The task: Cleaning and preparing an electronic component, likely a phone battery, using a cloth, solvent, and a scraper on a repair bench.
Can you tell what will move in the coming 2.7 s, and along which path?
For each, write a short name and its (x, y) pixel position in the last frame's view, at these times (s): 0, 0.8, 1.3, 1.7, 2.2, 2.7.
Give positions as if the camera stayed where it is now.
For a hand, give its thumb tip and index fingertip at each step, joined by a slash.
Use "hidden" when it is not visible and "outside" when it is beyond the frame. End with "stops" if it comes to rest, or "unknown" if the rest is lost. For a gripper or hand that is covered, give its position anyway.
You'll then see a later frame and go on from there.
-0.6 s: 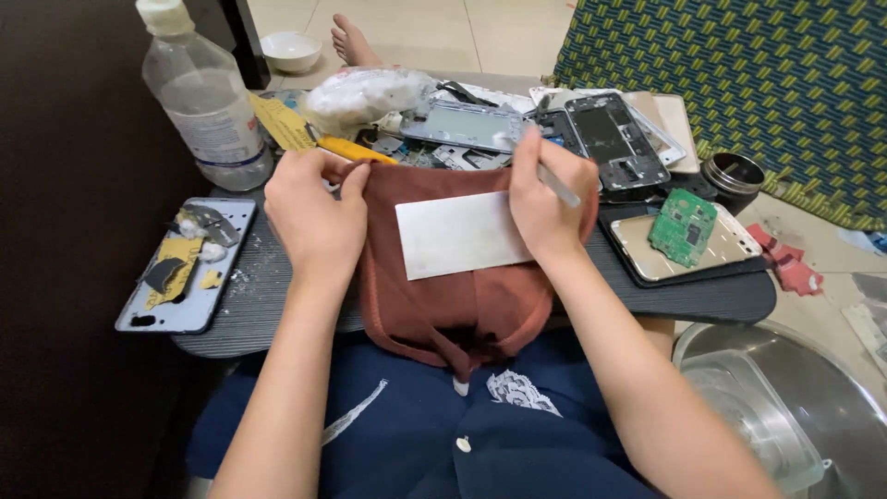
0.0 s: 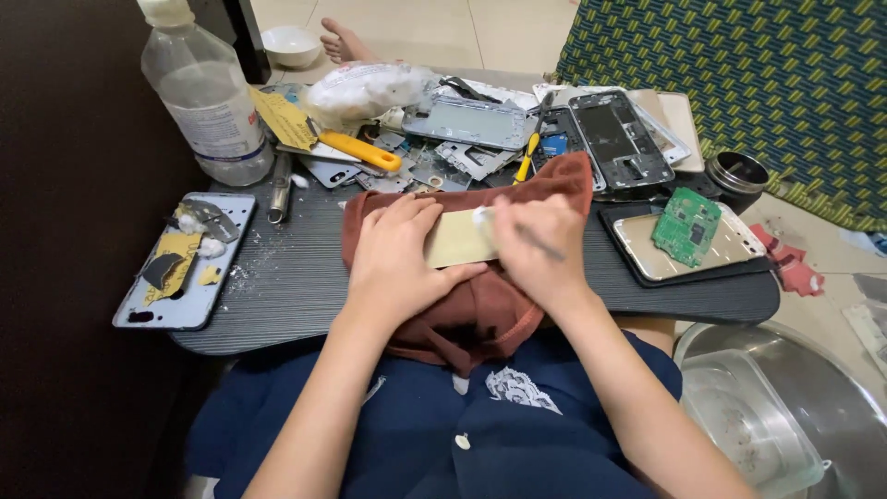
metal tweezers with cotton wad: (521, 231) (523, 233) (517, 239) (519, 237) (514, 244) (489, 231)
left hand: (485, 273)/(443, 208) (477, 268)/(429, 221) stops
right hand: (504, 197)/(503, 235) (507, 196)/(517, 251) (500, 204)/(515, 258) (499, 203)/(512, 255) (497, 203)/(515, 261) (471, 197)/(490, 243)

